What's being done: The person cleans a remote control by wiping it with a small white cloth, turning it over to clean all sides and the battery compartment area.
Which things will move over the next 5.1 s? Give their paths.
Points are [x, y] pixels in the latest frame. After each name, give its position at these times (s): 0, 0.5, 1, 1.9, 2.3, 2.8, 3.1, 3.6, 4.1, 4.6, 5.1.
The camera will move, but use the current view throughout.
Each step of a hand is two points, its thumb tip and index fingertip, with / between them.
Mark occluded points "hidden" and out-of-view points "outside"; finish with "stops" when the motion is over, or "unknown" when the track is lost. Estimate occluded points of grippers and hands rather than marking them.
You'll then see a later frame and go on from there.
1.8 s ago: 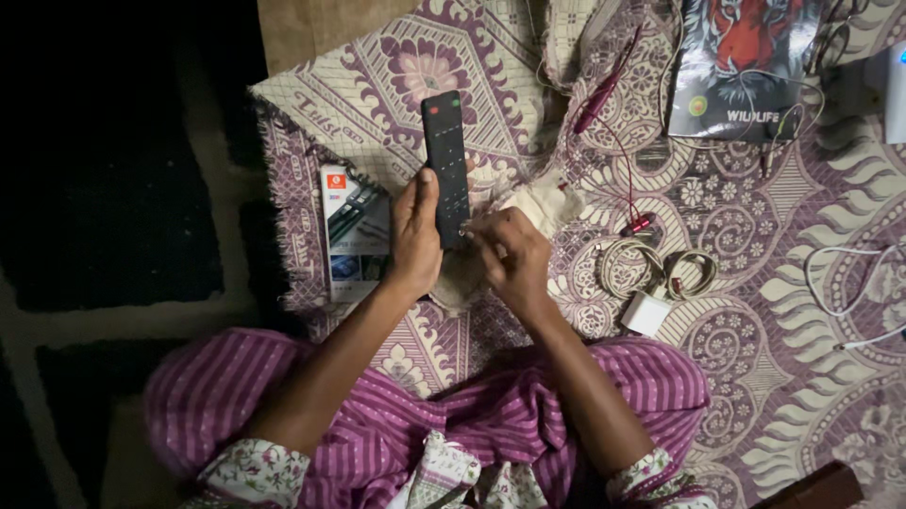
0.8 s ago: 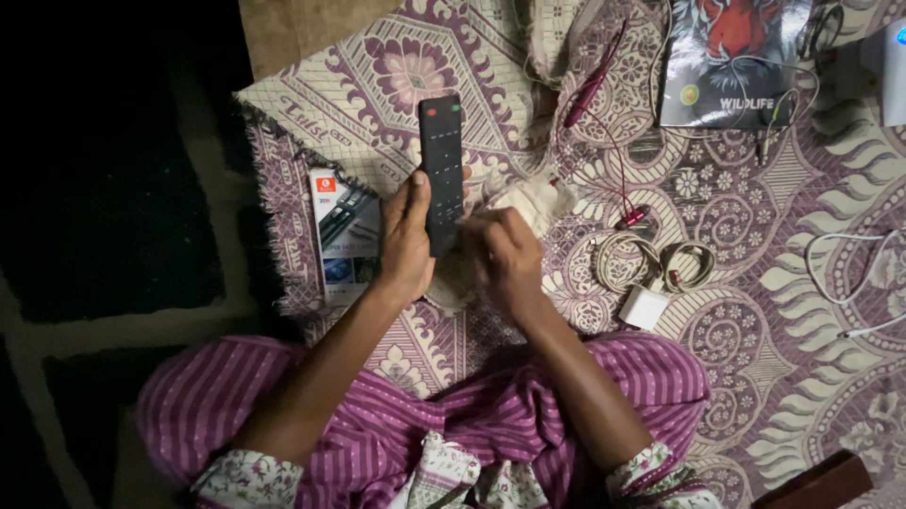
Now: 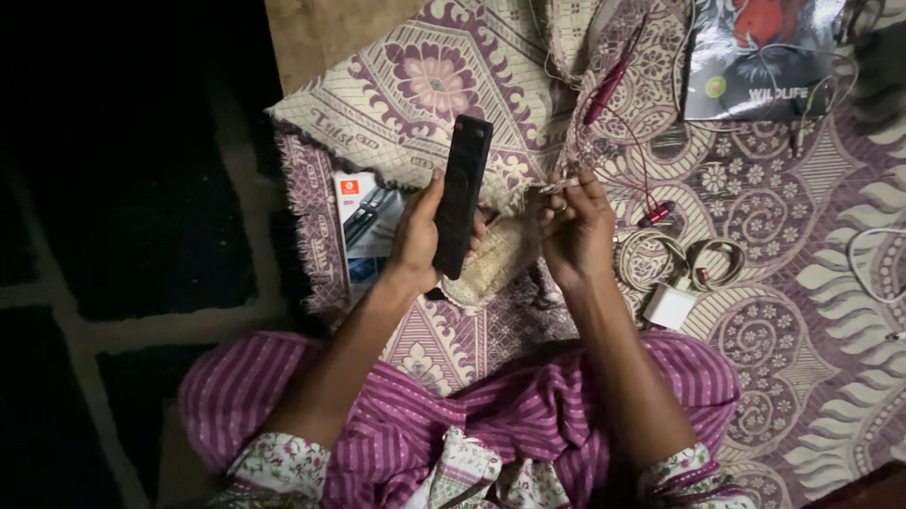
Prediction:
black remote control with red and green buttons: [462, 195] [476, 190] [490, 212] [494, 189] [499, 208] [504, 214] [501, 214] [509, 217] [521, 216] [509, 223] [492, 217]
left hand: [432, 171]/[473, 196] [453, 177]/[488, 183] [470, 206]/[502, 199] [494, 210]/[491, 170] [469, 193]/[507, 191] [480, 207]/[511, 195] [481, 205]/[509, 198] [493, 223]/[507, 201] [506, 239]/[512, 198] [489, 209]/[520, 213] [474, 205]/[498, 207]
right hand: [567, 181]/[572, 168] [549, 186]/[549, 178] [548, 183]/[546, 175] [540, 190]/[541, 187] [550, 188]/[549, 183] [537, 191]/[549, 167] [537, 190]/[528, 182] [537, 190]/[529, 197] [549, 190]/[531, 198] [563, 183]/[538, 193] [553, 182]/[548, 164]

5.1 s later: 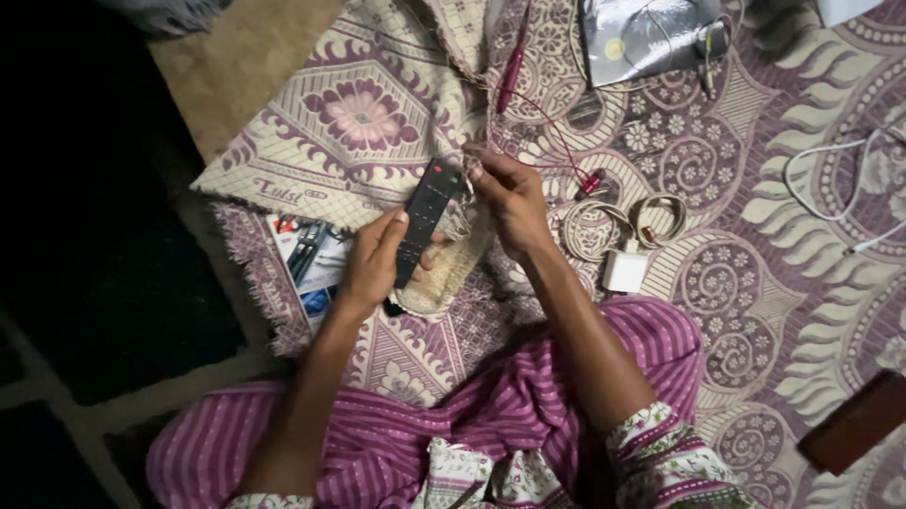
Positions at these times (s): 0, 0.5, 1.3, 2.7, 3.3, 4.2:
black remote control with red and green buttons: [425, 221] [427, 229] [455, 226] [441, 227] [426, 223] [435, 222]
left hand: [401, 214]/[430, 209] [405, 221]/[431, 204] [435, 230]/[452, 224] [418, 220]/[444, 218] [401, 213]/[433, 208] [416, 218]/[441, 208]
right hand: [476, 173]/[468, 156] [456, 190]/[451, 162] [497, 166]/[494, 179] [502, 159]/[498, 164] [477, 173]/[470, 175] [462, 186]/[455, 164]

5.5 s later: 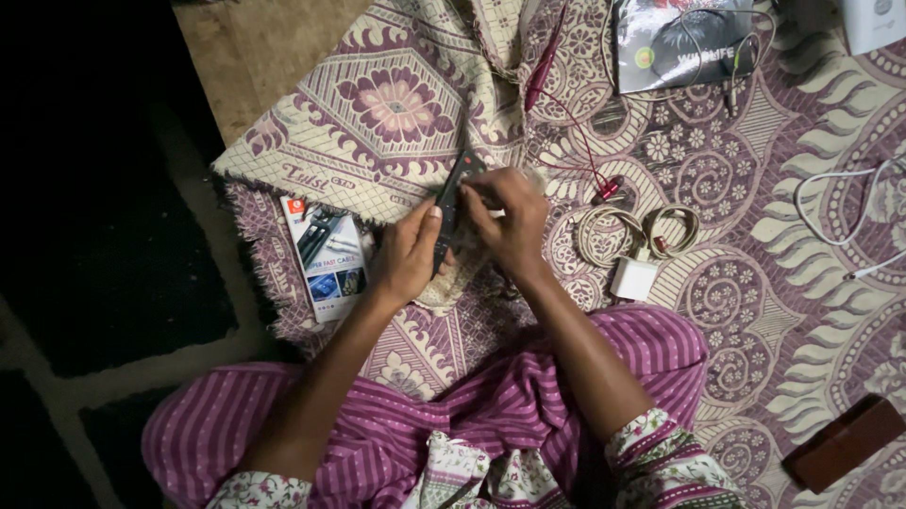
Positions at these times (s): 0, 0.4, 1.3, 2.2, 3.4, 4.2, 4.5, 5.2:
left hand: [434, 210]/[452, 200] [421, 199]/[454, 207] [437, 217]/[454, 187] [446, 223]/[447, 181] [443, 220]/[446, 180] [421, 200]/[455, 194] [418, 200]/[454, 191] [435, 215]/[454, 186]
right hand: [471, 186]/[474, 180] [506, 171]/[510, 172] [478, 184]/[485, 174] [480, 188]/[478, 187] [476, 192]/[502, 163] [503, 178]/[502, 171] [491, 186]/[507, 171] [488, 182]/[511, 171]

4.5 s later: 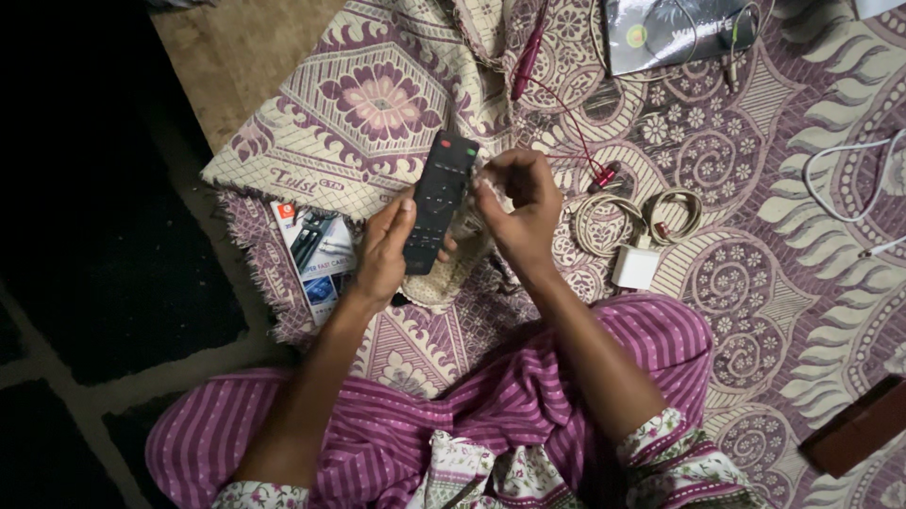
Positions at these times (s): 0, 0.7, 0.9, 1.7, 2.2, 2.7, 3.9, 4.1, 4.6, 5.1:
black remote control with red and green buttons: [439, 202] [449, 204] [451, 199] [439, 204] [447, 207] [346, 154] [301, 200] [372, 206] [451, 252] [500, 259]
purple and cream patterned bedsheet: [578, 185] [576, 184] [577, 183] [580, 185] [578, 179] [609, 176] [642, 123] stops
left hand: [406, 199]/[443, 188] [424, 213]/[444, 182] [428, 214]/[443, 181] [409, 200]/[438, 178] [428, 210]/[446, 184] [326, 164]/[362, 170] [273, 203]/[320, 193] [344, 203]/[376, 195] [439, 242]/[436, 242] [420, 168]/[416, 152]
right hand: [481, 181]/[495, 164] [478, 177]/[501, 164] [482, 180]/[509, 164] [505, 162]/[503, 150] [473, 174]/[497, 162] [518, 166]/[546, 127] [485, 285]/[475, 266] [509, 301]/[503, 278] [497, 301]/[492, 277] [486, 288]/[487, 262]

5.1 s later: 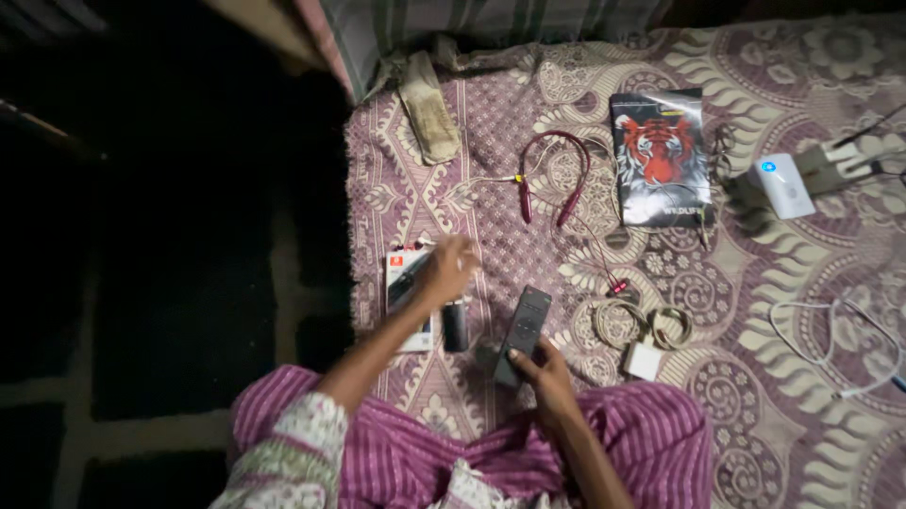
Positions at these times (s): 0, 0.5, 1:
black remote control with red and green buttons: [522, 335] [514, 331] [551, 318]
small off-white cloth: [428, 112] [428, 112] [470, 213]
left hand: [472, 260]/[470, 252] [415, 176]/[415, 159] [424, 165]/[418, 154]
right hand: [509, 356]/[510, 340] [502, 351]/[506, 330] [540, 329]/[540, 318]

